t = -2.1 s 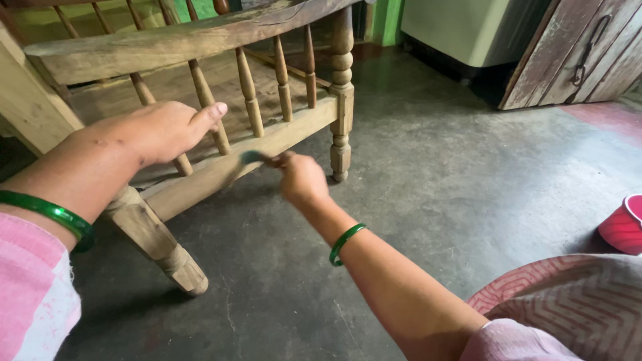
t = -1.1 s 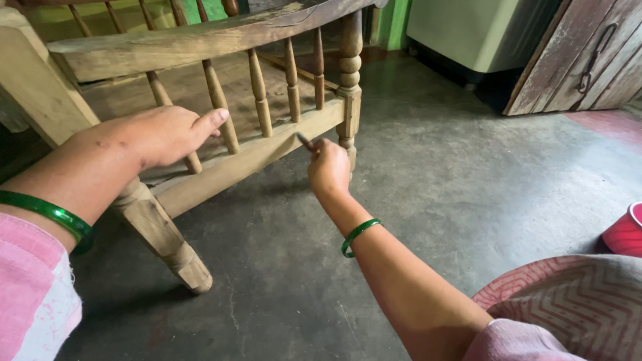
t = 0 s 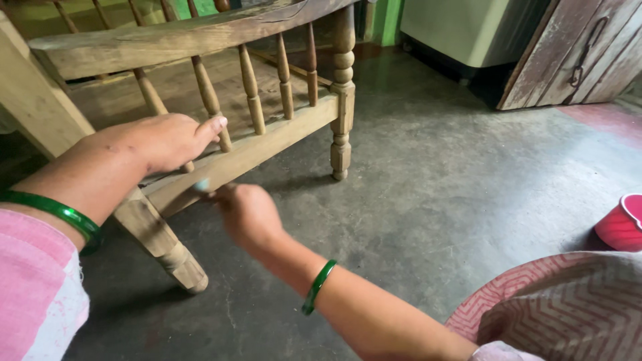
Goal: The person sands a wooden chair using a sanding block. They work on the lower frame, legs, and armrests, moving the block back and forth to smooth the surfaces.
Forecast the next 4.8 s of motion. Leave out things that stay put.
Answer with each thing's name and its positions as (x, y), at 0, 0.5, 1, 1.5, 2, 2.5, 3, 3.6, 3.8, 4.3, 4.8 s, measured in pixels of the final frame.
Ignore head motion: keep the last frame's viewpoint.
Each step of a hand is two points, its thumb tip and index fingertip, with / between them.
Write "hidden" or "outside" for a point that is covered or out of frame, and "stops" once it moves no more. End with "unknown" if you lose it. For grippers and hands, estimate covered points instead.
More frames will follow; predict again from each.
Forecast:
small paintbrush with blue-green bristles: (208, 194) (300, 137) (219, 172) (265, 146) (270, 153) (314, 132) (264, 162) (284, 147) (304, 128) (313, 125) (346, 109)
left hand: (223, 118)/(205, 145) (225, 116)/(203, 146) (242, 109)/(218, 143) (270, 96)/(248, 119) (280, 106)/(268, 121) (278, 108)/(268, 118) (291, 106)/(275, 118) (303, 101)/(290, 110) (305, 99)/(292, 106) (312, 94)/(302, 101) (329, 96)/(317, 100)
right hand: (225, 202)/(217, 197) (308, 148)/(303, 144) (241, 174)/(235, 170) (289, 154)/(270, 148) (286, 165)/(273, 151) (329, 133)/(324, 127) (289, 157)/(279, 156) (311, 144)/(301, 141) (321, 131)/(315, 127) (338, 127)/(329, 123) (367, 111)/(359, 110)

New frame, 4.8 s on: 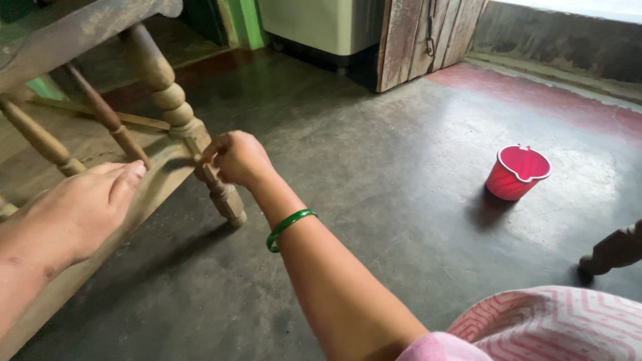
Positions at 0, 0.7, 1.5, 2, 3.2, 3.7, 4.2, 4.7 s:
small paintbrush with blue-green bristles: (189, 163) (208, 149) (242, 191) (214, 137) (195, 148) (187, 170) (179, 157) (201, 149)
left hand: (135, 169)/(131, 170) (160, 170)/(154, 171) (176, 168)/(163, 172) (154, 171)/(144, 173) (126, 174)/(126, 169) stops
right hand: (220, 156)/(209, 158) (217, 171)/(221, 159) (240, 183)/(251, 191) (220, 146)/(222, 147) (205, 160)/(210, 157) (206, 175)/(204, 169) (201, 168)/(196, 166) (223, 154)/(217, 150)

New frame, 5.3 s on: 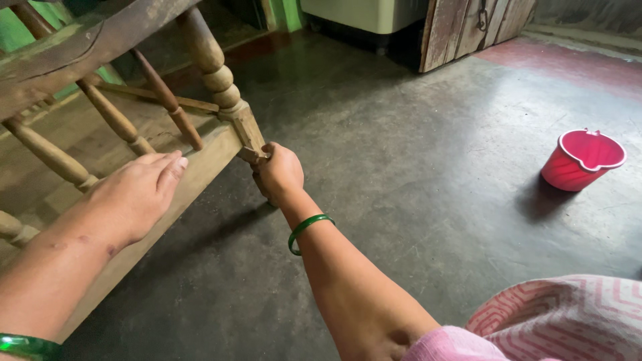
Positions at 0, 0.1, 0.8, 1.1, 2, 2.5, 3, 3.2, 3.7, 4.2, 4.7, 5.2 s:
small paintbrush with blue-green bristles: (251, 155) (242, 164) (226, 165) (182, 202) (218, 166) (178, 193) (175, 188) (152, 217) (167, 207) (205, 184) (150, 259) (222, 180)
left hand: (181, 160)/(178, 152) (177, 161)/(173, 154) (165, 165)/(165, 157) (165, 161)/(164, 154) (150, 169)/(150, 163) (137, 160)/(131, 165) (125, 166)/(115, 168) (125, 168)/(116, 171) (125, 177)/(120, 189) (130, 178)/(122, 186) (131, 187)/(133, 179) (137, 195)/(138, 185)
right hand: (261, 161)/(261, 151) (254, 164)/(255, 153) (250, 168)/(238, 163) (215, 192)/(200, 191) (240, 163)/(235, 154) (196, 192)/(195, 198) (196, 192)/(192, 197) (189, 209)/(176, 208) (210, 200)/(198, 199) (231, 185)/(224, 182) (194, 240)/(175, 241) (239, 183)/(240, 182)

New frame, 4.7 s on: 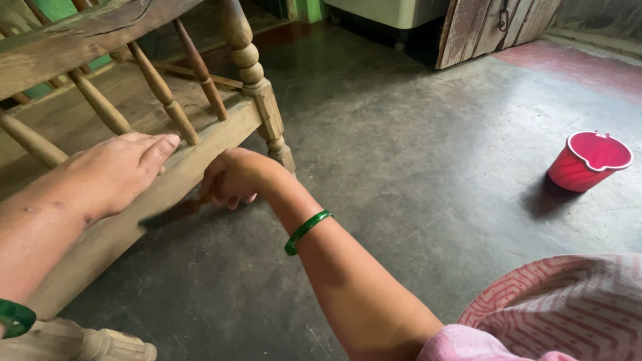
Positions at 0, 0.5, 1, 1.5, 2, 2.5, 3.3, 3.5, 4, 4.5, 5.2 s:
small paintbrush with blue-green bristles: (181, 211) (247, 148) (216, 183) (182, 214) (249, 151) (177, 193) (155, 222) (215, 160) (118, 246) (209, 162) (140, 210)
left hand: (170, 139)/(170, 136) (175, 148)/(173, 143) (180, 149)/(175, 144) (178, 149)/(174, 140) (168, 158)/(168, 152) (148, 158)/(151, 158) (140, 148)/(142, 150) (135, 150)/(139, 153) (130, 150)/(135, 151) (110, 156)/(116, 158) (102, 163)/(106, 165)
right hand: (220, 198)/(203, 197) (261, 151)/(263, 151) (238, 177)/(235, 174) (222, 198)/(208, 198) (256, 152)/(269, 157) (209, 187)/(204, 182) (196, 209)/(182, 202) (236, 164)/(227, 157) (142, 258)/(130, 257) (227, 171)/(216, 167) (181, 206)/(163, 201)

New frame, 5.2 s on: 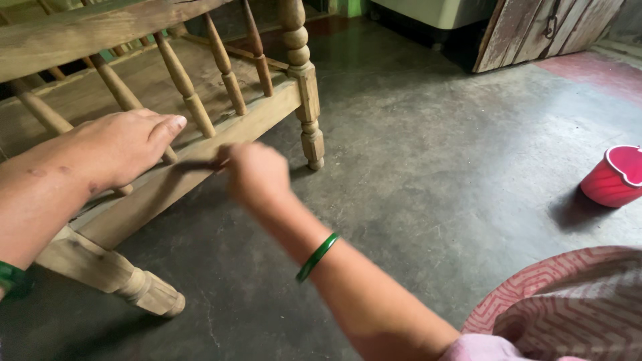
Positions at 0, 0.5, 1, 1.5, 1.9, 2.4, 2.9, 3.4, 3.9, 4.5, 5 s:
small paintbrush with blue-green bristles: (201, 165) (178, 195) (295, 134) (200, 183) (260, 133) (231, 152) (153, 202) (238, 137) (48, 234) (177, 256) (157, 263)
left hand: (179, 118)/(177, 123) (184, 115)/(179, 127) (191, 119)/(186, 128) (193, 117)/(189, 126) (191, 121)/(185, 136) (194, 121)/(190, 131) (163, 130)/(153, 155) (133, 151)/(113, 185) (91, 140)/(79, 181) (99, 159)/(81, 179) (117, 146)/(95, 172)
right hand: (234, 166)/(219, 160) (195, 202)/(183, 201) (305, 149)/(294, 137) (225, 174)/(216, 167) (284, 137)/(273, 114) (264, 156)/(255, 125) (180, 208)/(167, 170) (261, 147)/(254, 120) (90, 233)/(69, 198) (201, 247)/(189, 229) (187, 251)/(166, 232)

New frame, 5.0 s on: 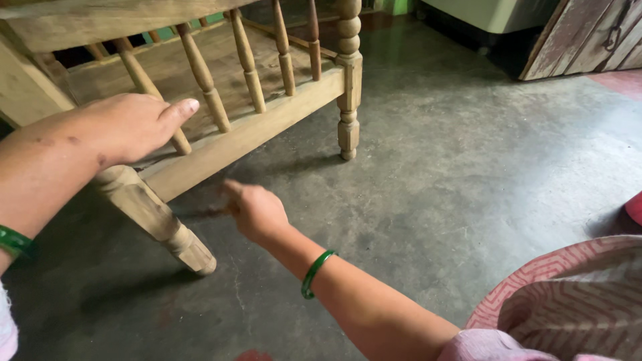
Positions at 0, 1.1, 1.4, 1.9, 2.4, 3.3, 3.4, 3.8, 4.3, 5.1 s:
small paintbrush with blue-green bristles: (209, 213) (224, 161) (319, 109) (262, 86) outside outside outside outside outside outside
left hand: (192, 103)/(166, 126) (220, 105)/(200, 123) (221, 104)/(199, 124) (215, 53)/(193, 86) outside outside outside outside outside outside
right hand: (234, 207)/(219, 187) (258, 154)/(248, 145) (337, 119)/(334, 102) (299, 86)/(288, 69) outside outside outside outside outside outside

